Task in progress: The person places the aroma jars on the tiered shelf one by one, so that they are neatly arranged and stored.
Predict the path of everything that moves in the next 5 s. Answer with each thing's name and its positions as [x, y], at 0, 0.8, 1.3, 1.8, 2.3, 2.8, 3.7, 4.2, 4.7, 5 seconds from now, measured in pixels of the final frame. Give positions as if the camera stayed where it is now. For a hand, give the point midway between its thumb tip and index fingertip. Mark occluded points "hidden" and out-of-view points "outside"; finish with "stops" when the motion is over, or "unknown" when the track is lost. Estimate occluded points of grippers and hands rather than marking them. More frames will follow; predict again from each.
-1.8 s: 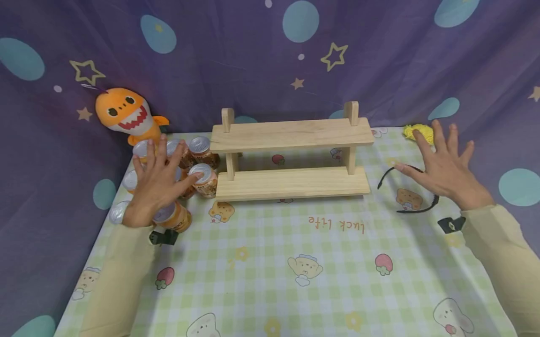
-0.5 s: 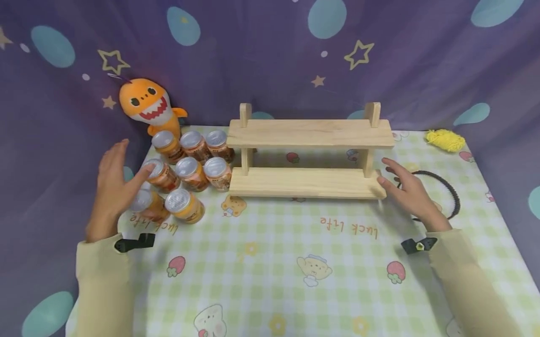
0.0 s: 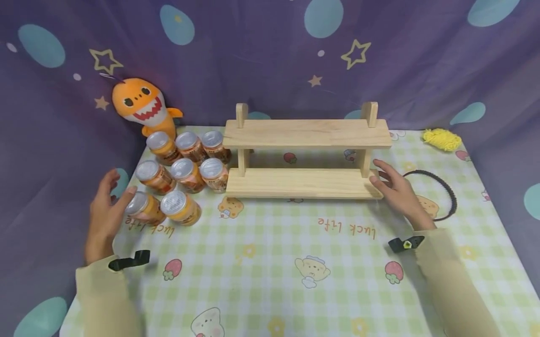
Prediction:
orange aroma jar with silver lid: [145, 208] [145, 208] [145, 209] [145, 209] [145, 209] [138, 208] [136, 188] [165, 174] [203, 157] [224, 152]
left hand: [117, 177] [131, 200] [134, 203] [133, 203] [132, 203] [122, 202] [115, 179] [142, 163] [178, 147] [201, 141]

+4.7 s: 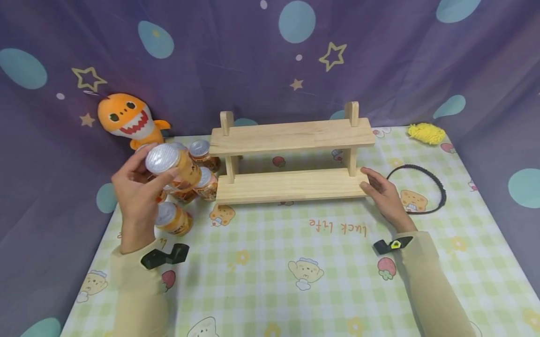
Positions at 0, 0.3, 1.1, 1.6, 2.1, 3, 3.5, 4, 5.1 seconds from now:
orange aroma jar with silver lid: [173, 166] [194, 159] [237, 145] [256, 137] [274, 130] [303, 122] [319, 119] [331, 116] [341, 113]
left hand: [161, 157] [184, 150] [229, 135] [250, 127] [270, 119] [302, 109] [318, 105] [332, 102] [339, 99]

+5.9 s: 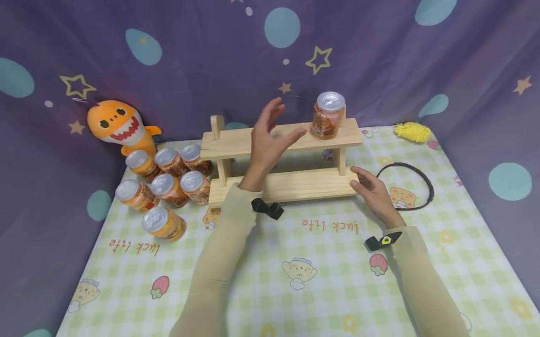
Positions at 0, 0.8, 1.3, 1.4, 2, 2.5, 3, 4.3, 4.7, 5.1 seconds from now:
yellow-orange aroma jar with silver lid: [164, 224] [164, 224] [164, 224] [164, 224] [164, 224] [164, 224] [167, 221] [163, 221] [163, 215] [168, 208]
left hand: [286, 113] [235, 143] [199, 165] [190, 169] [135, 192] [136, 209] [148, 216] [151, 217] [150, 212] [155, 204]

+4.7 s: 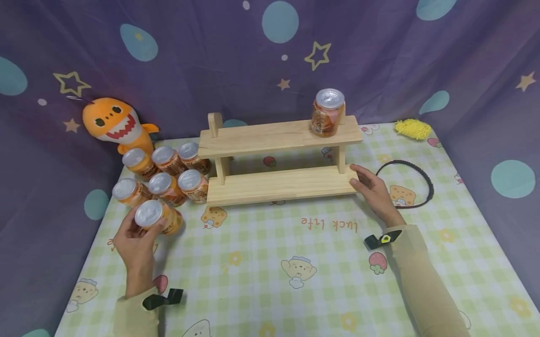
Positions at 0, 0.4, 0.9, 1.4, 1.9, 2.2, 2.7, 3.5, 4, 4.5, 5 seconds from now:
yellow-orange aroma jar with silver lid: [159, 217] [163, 210] [174, 199] [184, 189] [203, 174] [211, 166] [230, 151] [259, 132] [272, 123] [284, 117] [293, 116]
left hand: [147, 211] [152, 204] [163, 191] [174, 180] [193, 165] [201, 157] [223, 141] [254, 121] [269, 111] [281, 104] [290, 102]

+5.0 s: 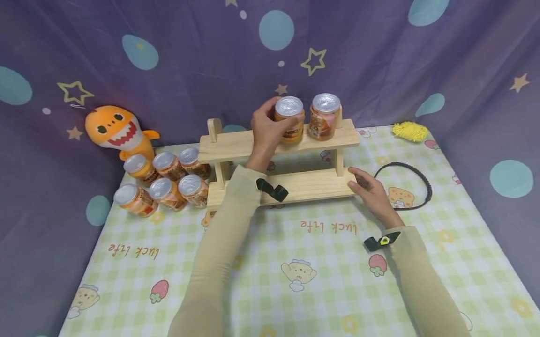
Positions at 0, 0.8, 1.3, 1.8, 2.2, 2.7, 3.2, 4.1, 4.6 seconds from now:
left hand: [287, 107] [289, 106] [285, 96] [266, 91] [240, 102] [206, 115] [177, 132] [117, 161] [105, 178]

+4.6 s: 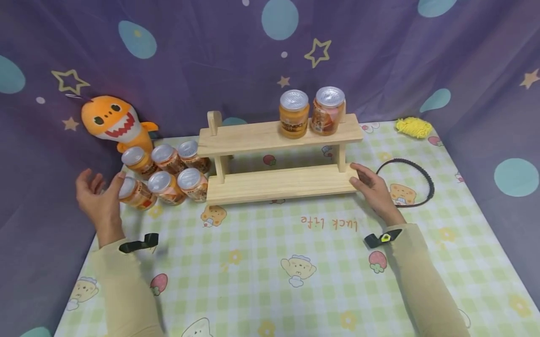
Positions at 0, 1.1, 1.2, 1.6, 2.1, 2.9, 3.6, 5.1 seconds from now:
orange aroma jar with silver lid: [137, 193] [134, 193] [134, 192] [134, 193] [134, 193] [121, 192] [112, 184] [159, 152]
left hand: [102, 171] [123, 187] [124, 186] [124, 185] [123, 186] [110, 184] [99, 174] [146, 141]

